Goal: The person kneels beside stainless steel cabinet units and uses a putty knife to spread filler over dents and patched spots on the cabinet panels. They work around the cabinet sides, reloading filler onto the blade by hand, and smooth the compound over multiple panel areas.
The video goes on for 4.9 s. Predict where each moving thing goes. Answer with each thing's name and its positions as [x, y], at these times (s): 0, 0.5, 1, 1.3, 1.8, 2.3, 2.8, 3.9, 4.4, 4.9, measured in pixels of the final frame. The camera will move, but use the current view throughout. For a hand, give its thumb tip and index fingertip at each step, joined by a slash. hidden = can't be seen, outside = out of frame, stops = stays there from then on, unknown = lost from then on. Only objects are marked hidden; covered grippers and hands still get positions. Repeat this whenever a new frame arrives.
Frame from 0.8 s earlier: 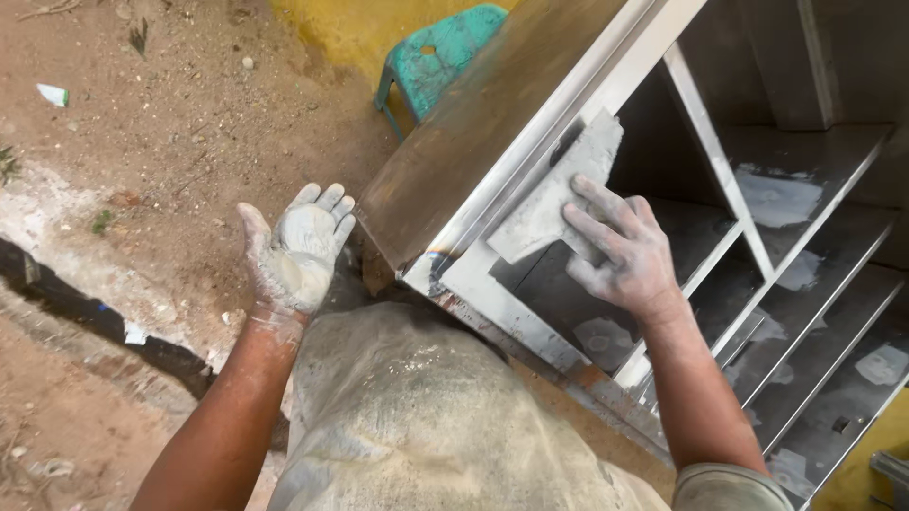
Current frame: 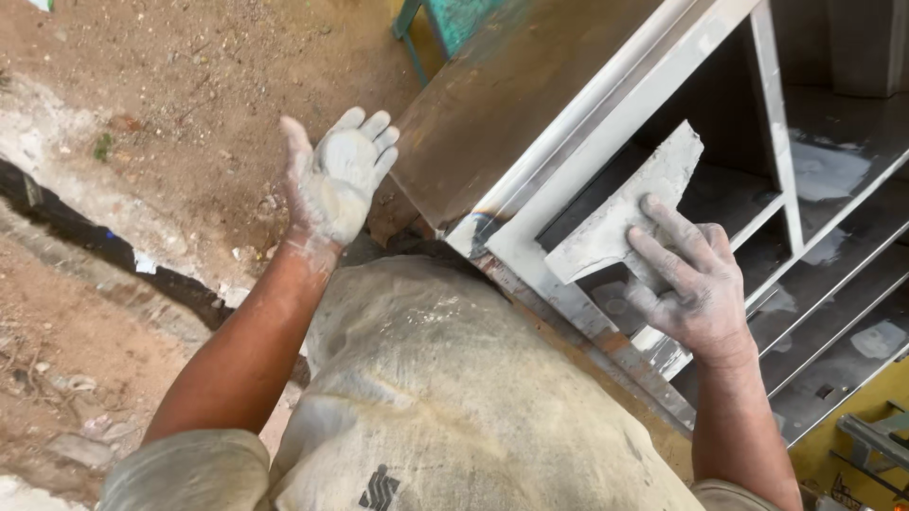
wide filler-coated putty knife: [631, 216] [600, 282] [594, 176] [649, 218] [659, 163] [700, 70] [861, 92] [397, 196] [586, 436] [550, 340]
left hand: [283, 123]/[370, 109] [303, 115]/[389, 106] [303, 121]/[388, 108] [293, 119]/[379, 105] [303, 104]/[400, 92] [358, 86]/[477, 81] [336, 51]/[452, 51] outside/[455, 16] outside/[451, 36] outside
right hand: [634, 280]/[628, 235] [603, 338]/[594, 286] [627, 254]/[604, 202] [657, 284]/[645, 234] [690, 227]/[666, 174] [727, 147]/[708, 86] [816, 173]/[837, 102] [375, 283]/[393, 243] [557, 421]/[572, 403] [505, 340]/[528, 343]

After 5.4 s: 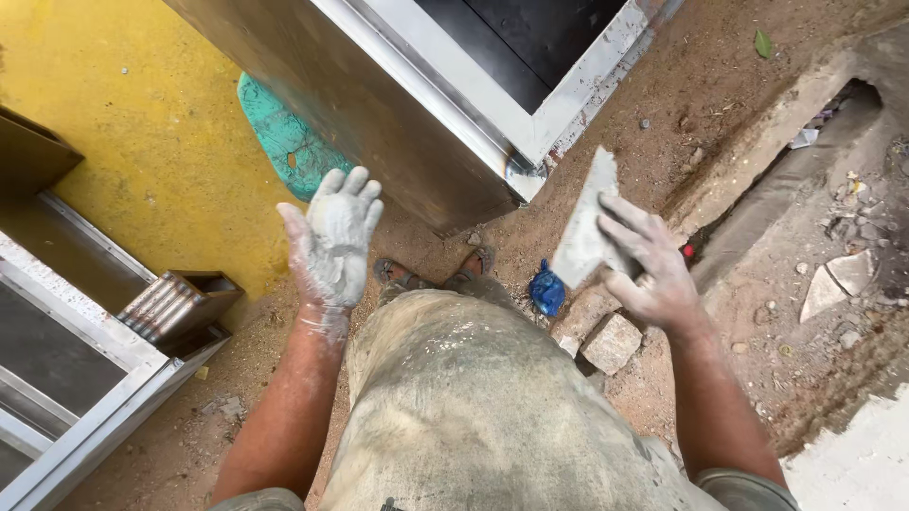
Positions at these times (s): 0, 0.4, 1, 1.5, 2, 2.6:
wide filler-coated putty knife: [589, 227] [549, 197] [486, 198] [420, 225] [404, 236] [375, 181]
left hand: [281, 224]/[344, 183] [352, 191]/[418, 175] [283, 117]/[366, 153] [241, 90]/[361, 127] [388, 147]/[454, 131] [372, 258]/[372, 231]
right hand: [618, 270]/[608, 218] [578, 258]/[570, 209] [435, 239]/[496, 217] [411, 262]/[454, 203] [440, 300]/[408, 218] [553, 200]/[607, 143]

